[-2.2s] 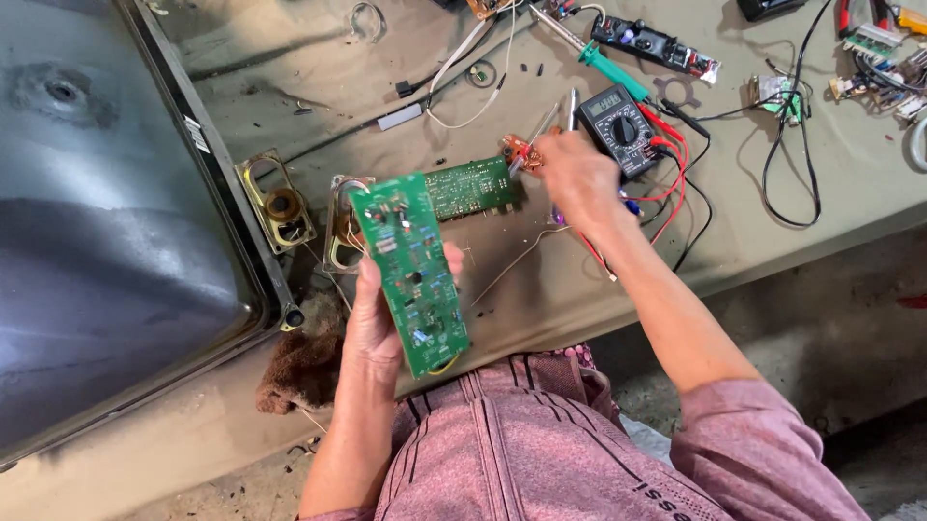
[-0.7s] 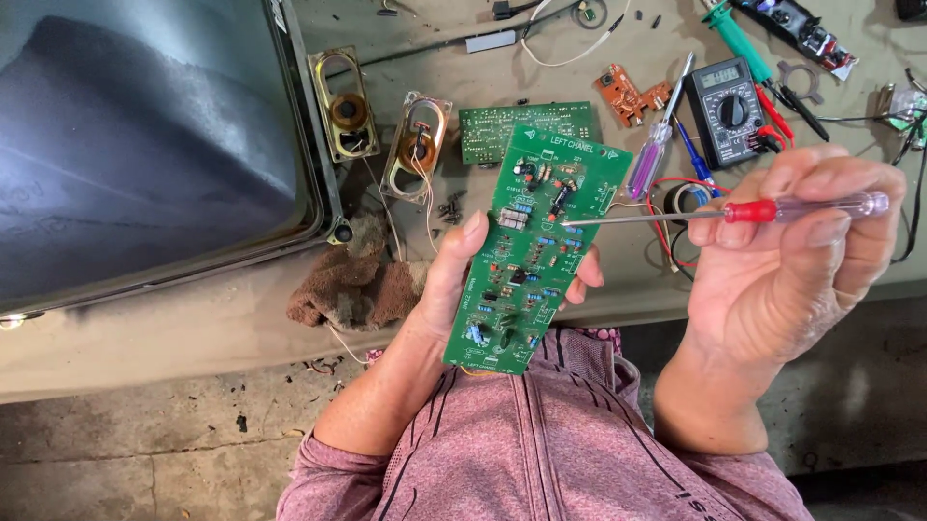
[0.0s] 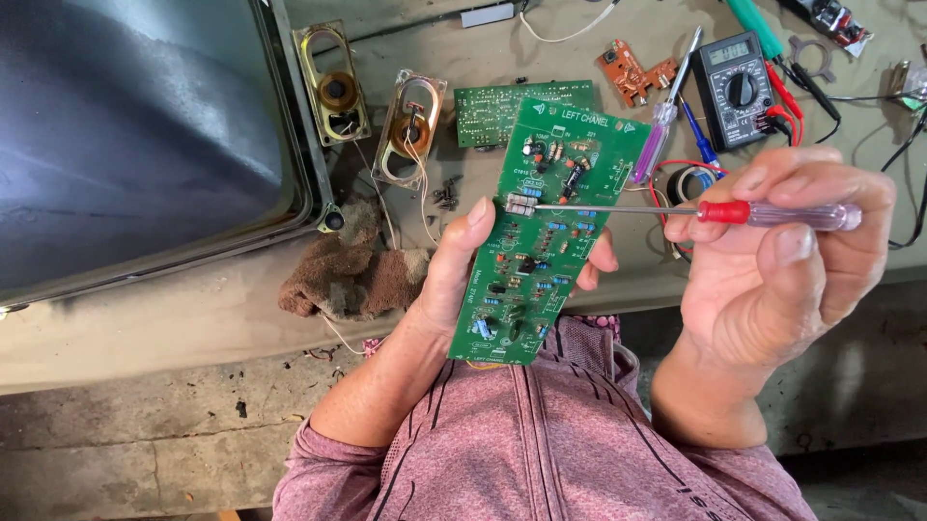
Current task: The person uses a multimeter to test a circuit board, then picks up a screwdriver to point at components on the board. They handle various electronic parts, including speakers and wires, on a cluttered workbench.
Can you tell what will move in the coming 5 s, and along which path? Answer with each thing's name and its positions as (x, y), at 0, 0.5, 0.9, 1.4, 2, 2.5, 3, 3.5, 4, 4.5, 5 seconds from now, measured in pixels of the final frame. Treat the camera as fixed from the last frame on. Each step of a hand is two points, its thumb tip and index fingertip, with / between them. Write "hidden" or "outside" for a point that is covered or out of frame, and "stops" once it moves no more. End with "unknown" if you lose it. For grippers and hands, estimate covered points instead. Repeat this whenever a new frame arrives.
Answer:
long green circuit board marked LEFT CHANEL: (540, 229) (550, 221) (550, 211) (525, 179) (487, 184) (470, 181) (471, 146) (501, 126) (557, 100) (559, 92) (431, 140)
screwdriver with clear handle and red collar: (710, 211) (714, 216) (709, 207) (677, 133) (658, 149) (615, 180) (599, 194) hidden hidden hidden hidden
left hand: (487, 204)/(597, 232) (495, 199)/(602, 229) (486, 184)/(604, 214) (485, 137)/(573, 125) (468, 159)/(461, 165) (444, 147)/(445, 139) (441, 126)/(437, 92) (461, 170)/(455, 130) (498, 230)/(498, 224) (485, 216)/(495, 228) (459, 231)/(467, 243)
right hand: (793, 226)/(782, 202) (802, 235)/(774, 201) (783, 217)/(763, 198) (738, 122)/(715, 127) (705, 144)/(687, 146) (664, 162)/(634, 162) (598, 188)/(586, 187) (549, 199)/(549, 213) (564, 193)/(564, 217) (569, 200)/(576, 218) (497, 228)/(506, 236)

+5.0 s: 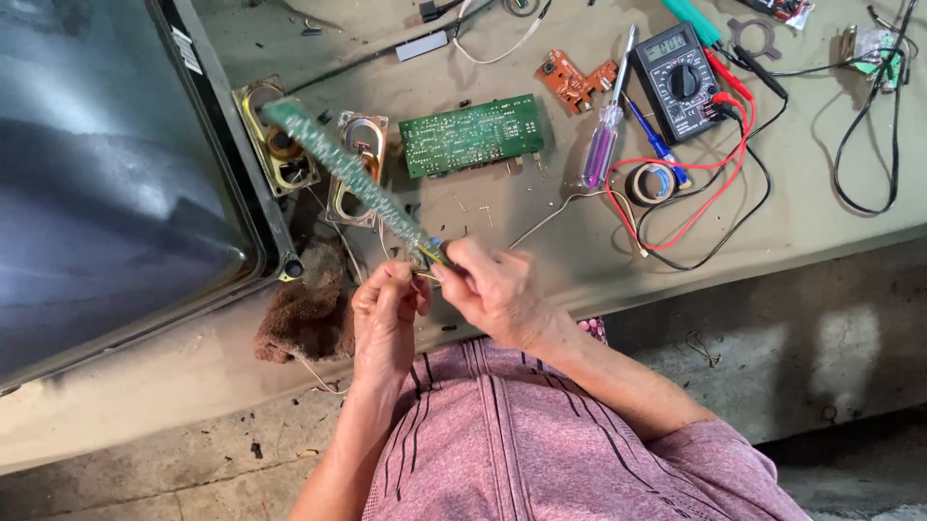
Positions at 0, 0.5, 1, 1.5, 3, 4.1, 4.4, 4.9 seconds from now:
long green circuit board marked LEFT CHANEL: (362, 185) (335, 221) (337, 218) (376, 220) (434, 230) (445, 231) (439, 233) (435, 231)
screwdriver with clear handle and red collar: hidden hidden hidden (545, 188) (541, 203) (537, 189) (527, 210) (535, 204)
left hand: (407, 267)/(418, 278) (398, 278)/(391, 235) (358, 254)/(392, 227) (348, 255)/(419, 240) (392, 269)/(476, 249) (412, 272)/(471, 244) (406, 268)/(471, 247) (400, 270)/(471, 251)
right hand: (437, 263)/(450, 269) (419, 281)/(428, 283) (425, 305)/(424, 268) (534, 182)/(531, 182) (596, 185)/(583, 178) (593, 198)/(583, 180) (572, 221)/(568, 202) (589, 214)/(570, 197)

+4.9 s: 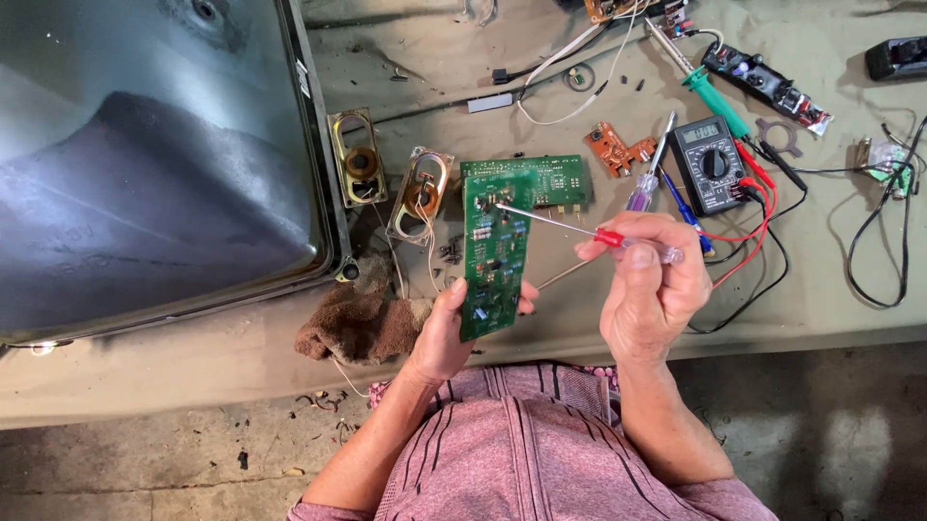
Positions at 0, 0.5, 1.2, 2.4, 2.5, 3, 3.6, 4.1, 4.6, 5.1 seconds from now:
long green circuit board marked LEFT CHANEL: (494, 253) (500, 249) (496, 253) (497, 246) (498, 246) (499, 240) (503, 236) (487, 228) (482, 222) (474, 219)
screwdriver with clear handle and red collar: (598, 236) (594, 229) (584, 242) (593, 262) (586, 264) (569, 268) (572, 266) (586, 265) (577, 268) (589, 265)
left hand: (460, 282)/(521, 276) (486, 290)/(508, 250) (463, 279)/(520, 276) (451, 265)/(525, 278) (450, 261)/(526, 276) (454, 258)/(530, 271) (458, 256)/(532, 270) (443, 246)/(518, 258) (440, 249)/(512, 255) (432, 240)/(504, 242)
right hand: (646, 248)/(627, 235) (639, 235)/(619, 226) (630, 245)/(610, 238) (645, 250)/(618, 255) (640, 251)/(615, 255) (618, 256)/(598, 258) (618, 255)/(599, 258) (639, 252)/(617, 256) (628, 250)/(606, 258) (644, 250)/(620, 254)

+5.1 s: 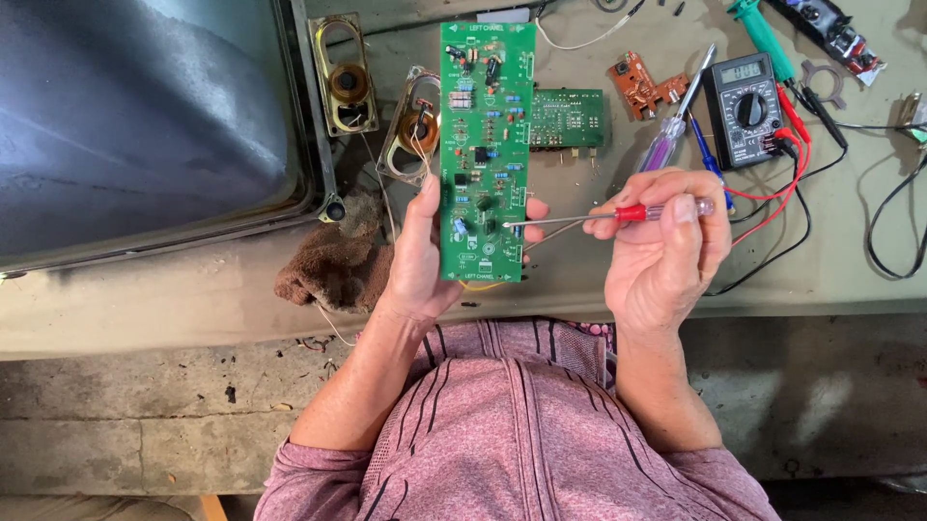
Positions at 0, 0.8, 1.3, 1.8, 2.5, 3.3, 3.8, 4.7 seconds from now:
long green circuit board marked LEFT CHANEL: (485, 152) (467, 130) (459, 117) (455, 109) (488, 152) (481, 148) (481, 235) (577, 169)
screwdriver with clear handle and red collar: (620, 214) (624, 287) (605, 272) (603, 266) (694, 232) (530, 192) (623, 166) hidden
left hand: (434, 176)/(518, 182) (460, 150)/(503, 148) (467, 161)/(485, 145) (461, 166)/(487, 141) (492, 216)/(502, 191) (531, 215)/(463, 130) (451, 246)/(523, 187) (553, 214)/(587, 119)
right hand: (691, 200)/(657, 204) (678, 320)/(668, 291) (650, 292)/(633, 276) (646, 283)/(629, 270) (737, 221)/(683, 218) (504, 182)/(525, 180) (604, 150)/(579, 157) (662, 140)/(633, 148)

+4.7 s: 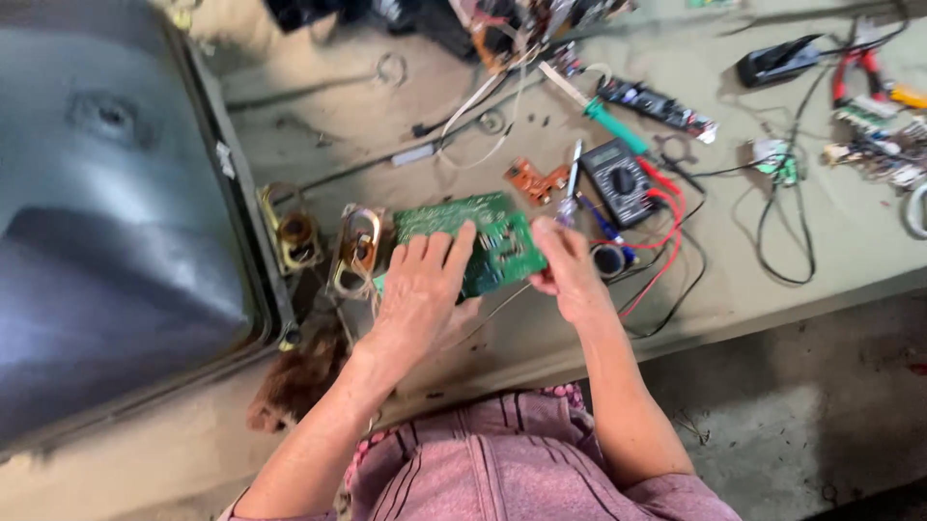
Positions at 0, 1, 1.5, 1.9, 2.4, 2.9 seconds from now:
long green circuit board marked LEFT CHANEL: (485, 258) (661, 48) (622, 57) stops
left hand: (471, 298)/(468, 224) (470, 316)/(469, 297) (467, 316)/(468, 299) (467, 318)/(464, 302) (439, 277)/(418, 224) (323, 383)/(298, 360)
right hand: (537, 224)/(521, 234) (644, 61)/(637, 62) (586, 60)/(584, 72) (486, 182)/(484, 182) (515, 213)/(496, 195) (480, 260)/(463, 238)

